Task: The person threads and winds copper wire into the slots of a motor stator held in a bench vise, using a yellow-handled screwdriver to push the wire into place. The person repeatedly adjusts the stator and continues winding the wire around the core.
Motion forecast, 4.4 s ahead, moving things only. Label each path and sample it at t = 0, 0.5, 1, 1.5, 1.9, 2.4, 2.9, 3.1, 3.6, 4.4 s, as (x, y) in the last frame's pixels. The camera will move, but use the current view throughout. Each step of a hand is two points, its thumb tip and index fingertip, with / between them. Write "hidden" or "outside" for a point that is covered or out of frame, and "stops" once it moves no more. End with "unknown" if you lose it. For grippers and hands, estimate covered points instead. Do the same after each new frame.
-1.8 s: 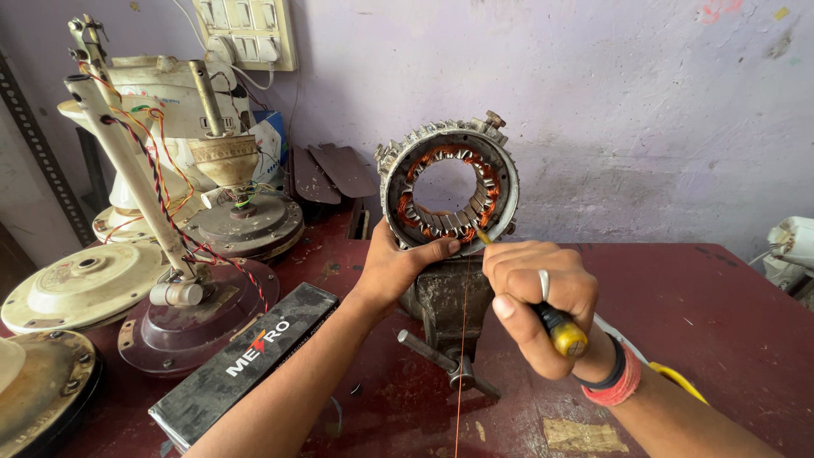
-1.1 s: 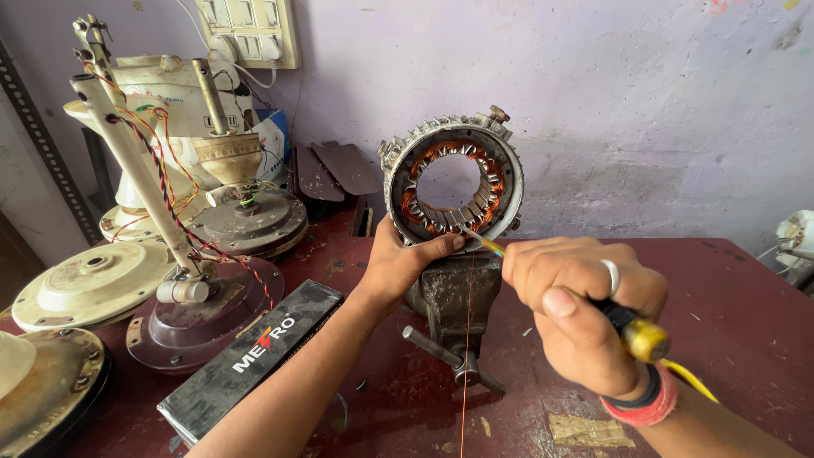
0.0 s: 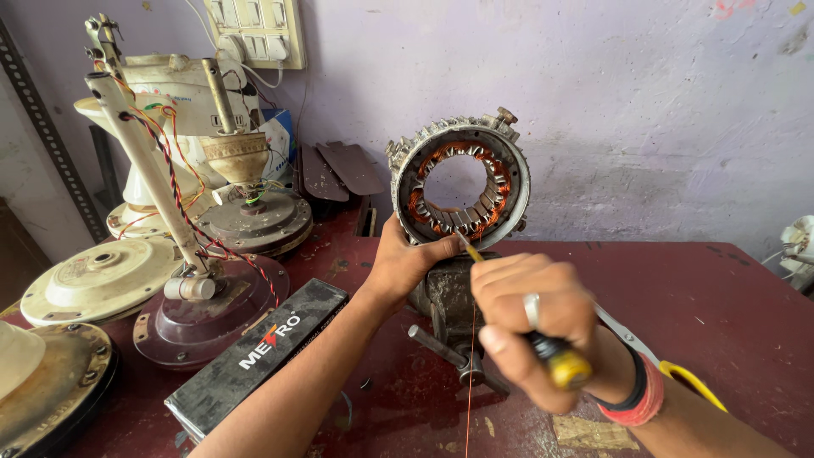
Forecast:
yellow-handled screwdriver: (524, 321) (478, 298) (475, 300) (606, 243) (585, 190) (587, 181) (545, 251) (481, 324) (495, 299) (603, 246)
right hand: (489, 333)/(532, 341) (445, 309)/(486, 314) (446, 287)/(474, 301) (580, 223)/(576, 230) (609, 153)/(606, 167) (627, 133)/(616, 156) (529, 226)/(534, 228) (457, 313)/(476, 319) (465, 276)/(487, 294) (599, 232)/(615, 246)

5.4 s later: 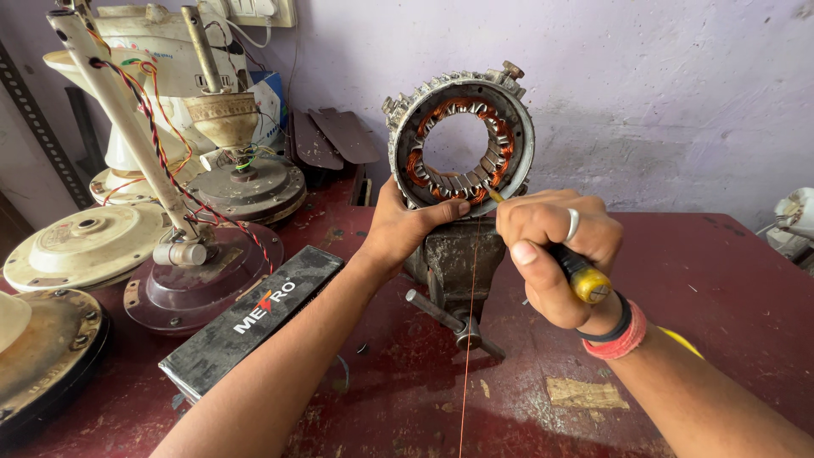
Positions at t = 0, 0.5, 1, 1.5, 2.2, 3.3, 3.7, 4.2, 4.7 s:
yellow-handled screwdriver: (549, 247) (546, 239) (701, 132) (551, 289) (551, 289) hidden hidden hidden hidden
copper wire strand: (469, 333) (469, 333) (469, 333) (469, 333) (469, 333) (469, 333) (478, 348) (489, 369) (502, 392)
left hand: (465, 208)/(456, 182) (466, 207)/(455, 179) (466, 204)/(452, 175) (467, 205)/(452, 175) (464, 207)/(452, 178) (476, 215)/(443, 181) (503, 240)/(474, 228) (509, 286)/(500, 288) (556, 370)/(539, 388)
right hand: (519, 245)/(551, 260) (506, 232)/(538, 248) (664, 109)/(661, 131) (519, 231)/(522, 240) (478, 198)/(481, 161) (490, 206)/(489, 172) (494, 208)/(491, 169) (493, 205)/(488, 170) (494, 208)/(487, 163)

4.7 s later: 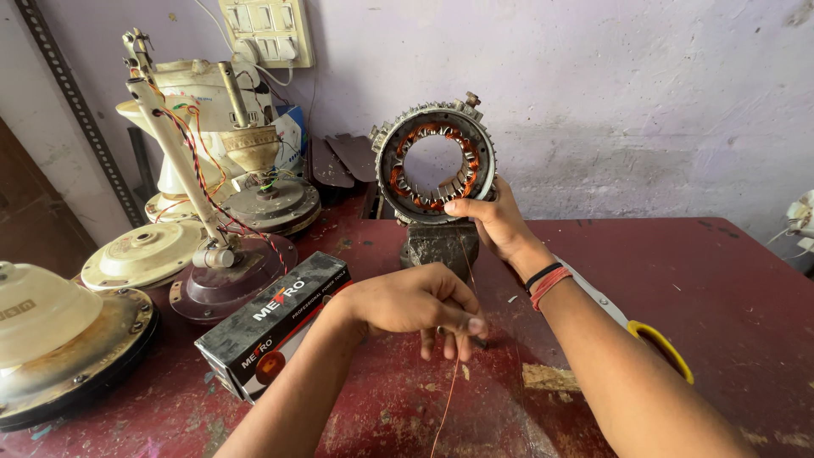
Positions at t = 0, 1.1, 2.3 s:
copper wire strand: (458, 354) hidden (478, 313)
left hand: (481, 324)/(475, 341) (455, 244)/(463, 239) (415, 212)/(352, 161)

